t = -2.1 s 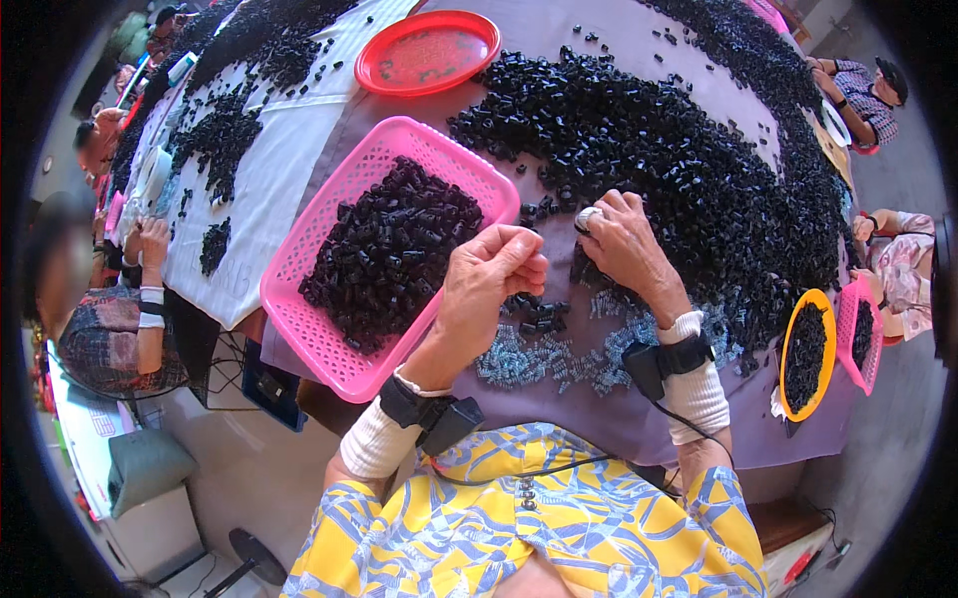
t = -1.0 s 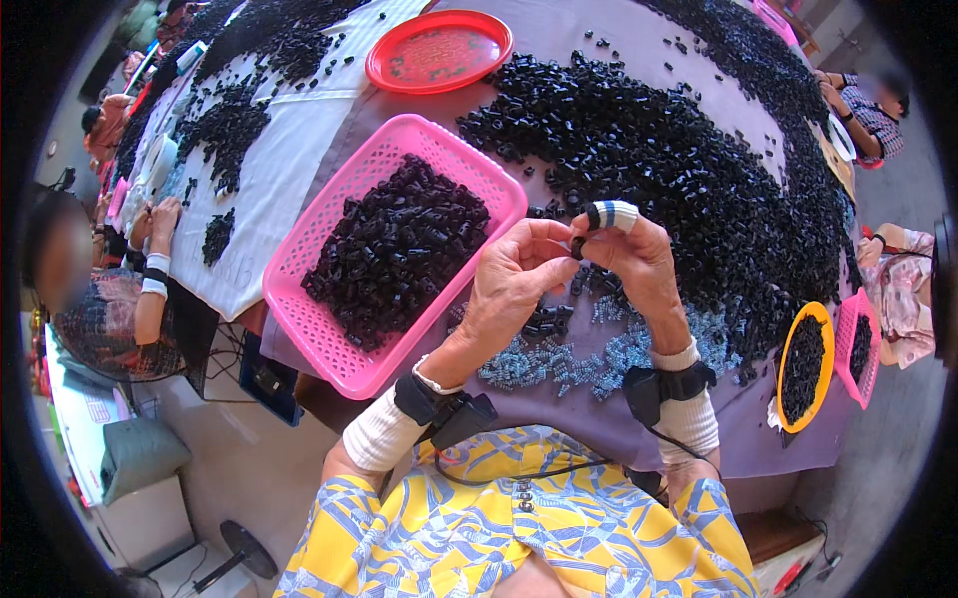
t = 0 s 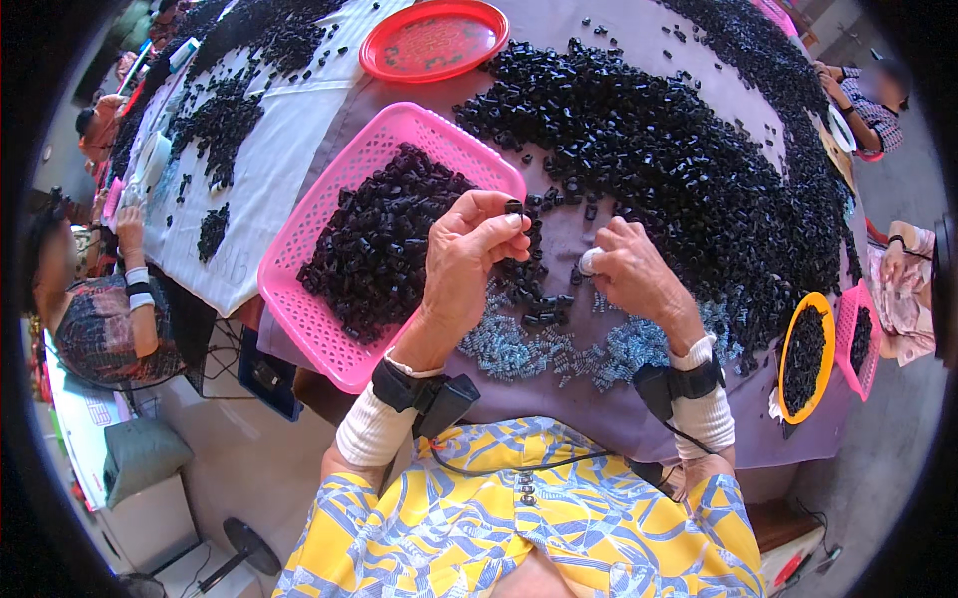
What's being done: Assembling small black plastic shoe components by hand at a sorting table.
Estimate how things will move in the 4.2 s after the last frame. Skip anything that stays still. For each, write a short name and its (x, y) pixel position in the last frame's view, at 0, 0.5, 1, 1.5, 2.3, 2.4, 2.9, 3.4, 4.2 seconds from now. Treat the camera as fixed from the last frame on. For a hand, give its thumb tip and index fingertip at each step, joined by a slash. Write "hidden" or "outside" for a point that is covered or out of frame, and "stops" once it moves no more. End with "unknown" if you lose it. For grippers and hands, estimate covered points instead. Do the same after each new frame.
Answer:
small black plastic shell piece: (513, 208) (525, 214) (552, 239) (555, 240) (543, 228) (538, 221) (541, 218) (512, 211) (531, 207)
left hand: (508, 218)/(509, 202) (518, 225)/(519, 211) (548, 251)/(550, 235) (553, 252)/(555, 238) (539, 241)/(544, 218) (535, 236)/(539, 210) (540, 233)/(545, 208) (510, 221)/(514, 203) (528, 215)/(535, 203)
right hand: (599, 275)/(593, 270) (595, 276)/(590, 272) (578, 247)/(587, 230) (570, 244)/(576, 227) (557, 230)/(558, 206) (553, 220)/(551, 196) (551, 216)/(552, 194) (549, 259)/(543, 247) (550, 230)/(552, 208)

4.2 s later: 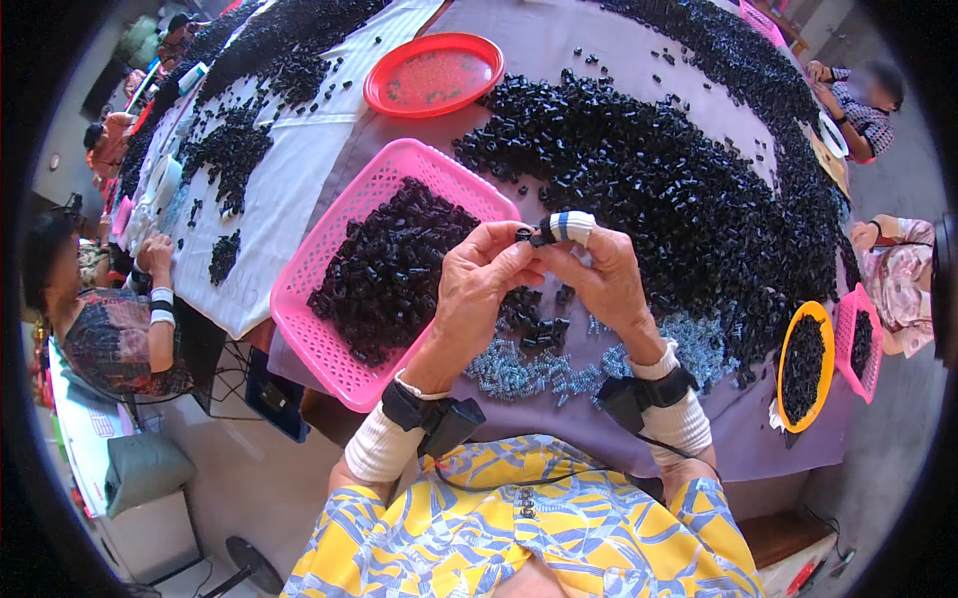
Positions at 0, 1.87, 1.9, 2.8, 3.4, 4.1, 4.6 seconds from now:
small black plastic shell piece: (524, 236) (536, 260) (537, 260) (536, 263) (533, 265) (544, 263) (547, 267)
left hand: (521, 244)/(528, 233) (537, 272)/(541, 247) (537, 272)/(540, 247) (530, 276)/(539, 252) (526, 277)/(535, 254) (525, 259)/(543, 254) (524, 259)/(546, 270)
right hand: (542, 258)/(544, 236) (552, 265)/(566, 262) (552, 265)/(566, 262) (558, 277)/(564, 276) (548, 277)/(552, 277) (539, 274)/(561, 261) (540, 277)/(560, 260)

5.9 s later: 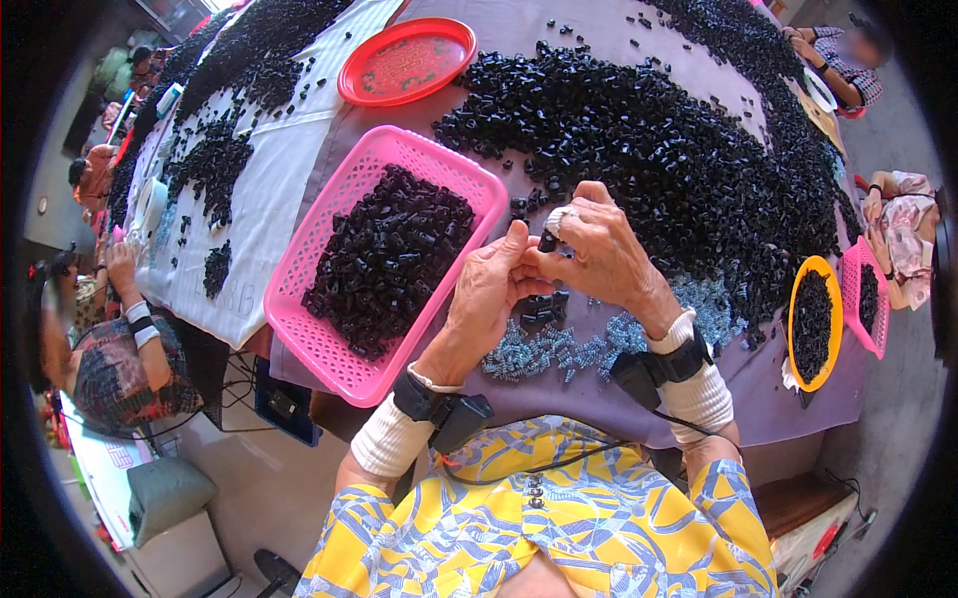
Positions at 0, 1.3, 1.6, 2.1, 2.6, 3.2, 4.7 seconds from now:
small black plastic shell piece: hidden (558, 248) (537, 236) (528, 236) (517, 230) (526, 240) (540, 247)
left hand: (512, 226)/(540, 248) (541, 240)/(551, 247) (522, 236)/(536, 232) (511, 236)/(528, 229) (499, 231)/(515, 220) (511, 241)/(526, 231) (541, 257)/(545, 238)
right hand: (538, 254)/(564, 246) (566, 258)/(566, 235) (574, 247)/(581, 230) (570, 238)/(567, 230) (571, 256)/(571, 256) (567, 250)/(570, 243) (552, 244)/(554, 225)

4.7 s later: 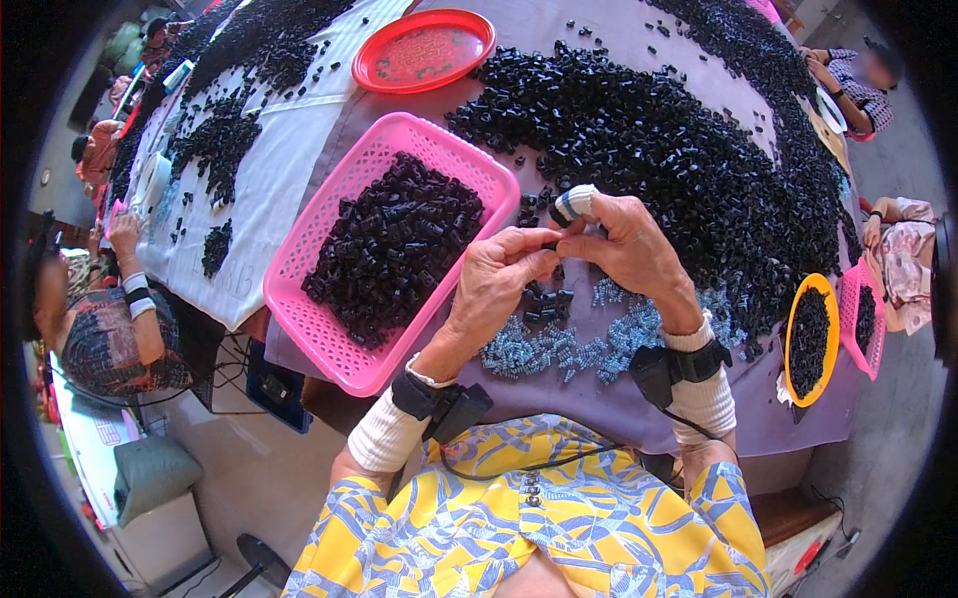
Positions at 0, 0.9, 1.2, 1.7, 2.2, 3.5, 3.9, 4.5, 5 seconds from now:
small black plastic shell piece: (551, 245) (548, 238) (551, 235) (549, 239) (547, 232) (535, 225) stops
left hand: (551, 254)/(555, 237) (547, 244)/(552, 225) (546, 245)/(551, 226) (548, 248)/(553, 232) (544, 242)/(550, 228) (527, 234)/(533, 219) stops

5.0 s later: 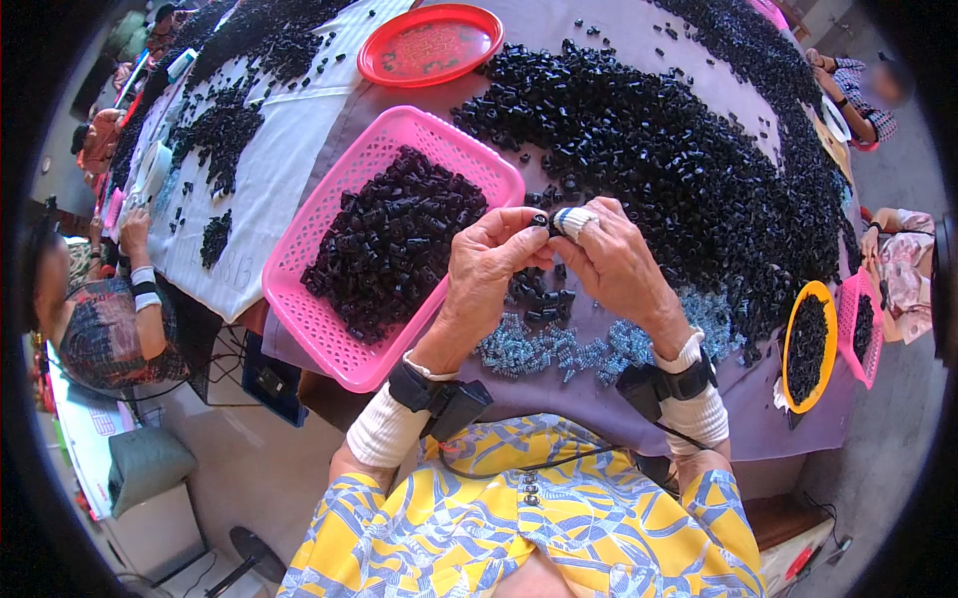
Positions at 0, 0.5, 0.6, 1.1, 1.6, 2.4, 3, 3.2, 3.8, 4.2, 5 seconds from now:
left hand: (537, 229)/(540, 216) (546, 235)/(547, 217) (545, 235)/(548, 217) (546, 240)/(548, 221) (544, 241)/(549, 217) (539, 249)/(547, 222) (537, 246)/(545, 219) (535, 247)/(544, 222) (539, 250)/(545, 225) (544, 238)/(546, 219) (534, 223)/(546, 218)
right hand: (557, 244)/(564, 236) (570, 227)/(577, 221) (571, 228)/(577, 227) (577, 241)/(575, 238) (567, 237)/(572, 235) (580, 244)/(577, 236) (572, 243)/(570, 236) (576, 245)/(573, 239) (571, 248)/(567, 243) (565, 227)/(566, 223) (536, 244)/(559, 223)

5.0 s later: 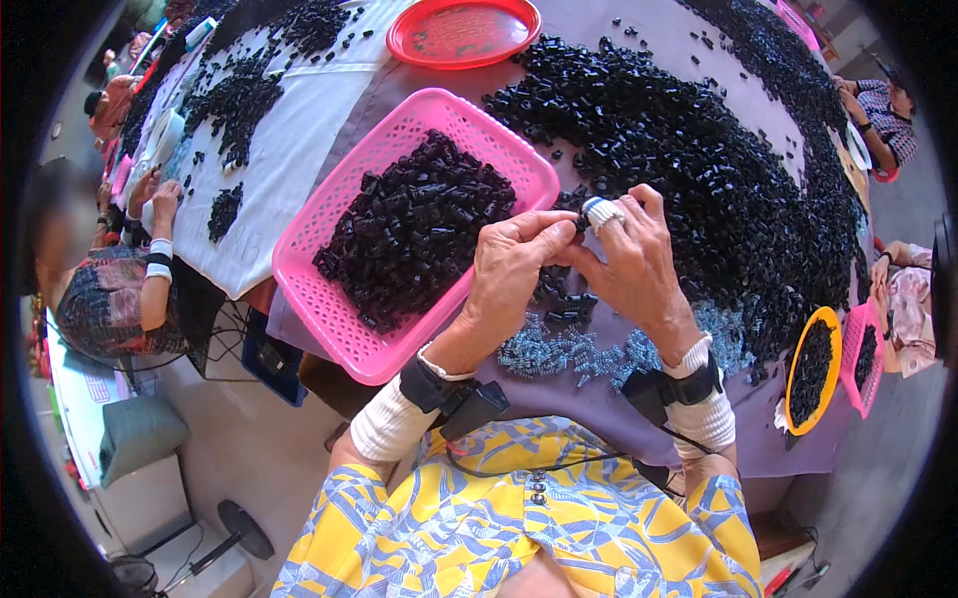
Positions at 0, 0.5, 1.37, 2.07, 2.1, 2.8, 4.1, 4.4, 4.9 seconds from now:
small black plastic shell piece: (579, 226) (587, 240) (580, 248) (577, 242) (579, 240) hidden hidden hidden hidden
left hand: (566, 225)/(577, 220) (566, 231)/(588, 245) (561, 239)/(582, 250) (559, 230)/(583, 248) (558, 230)/(582, 249) (399, 197)/(444, 210) (562, 232)/(567, 224) (581, 228)/(582, 225) (560, 217)/(571, 203)
right hand: (565, 246)/(591, 227) (574, 257)/(593, 237) (564, 269)/(592, 252) (569, 253)/(596, 238) (571, 252)/(598, 239) (612, 219)/(626, 198) (593, 245)/(595, 227) (594, 243)/(603, 230) (616, 258)/(623, 247)

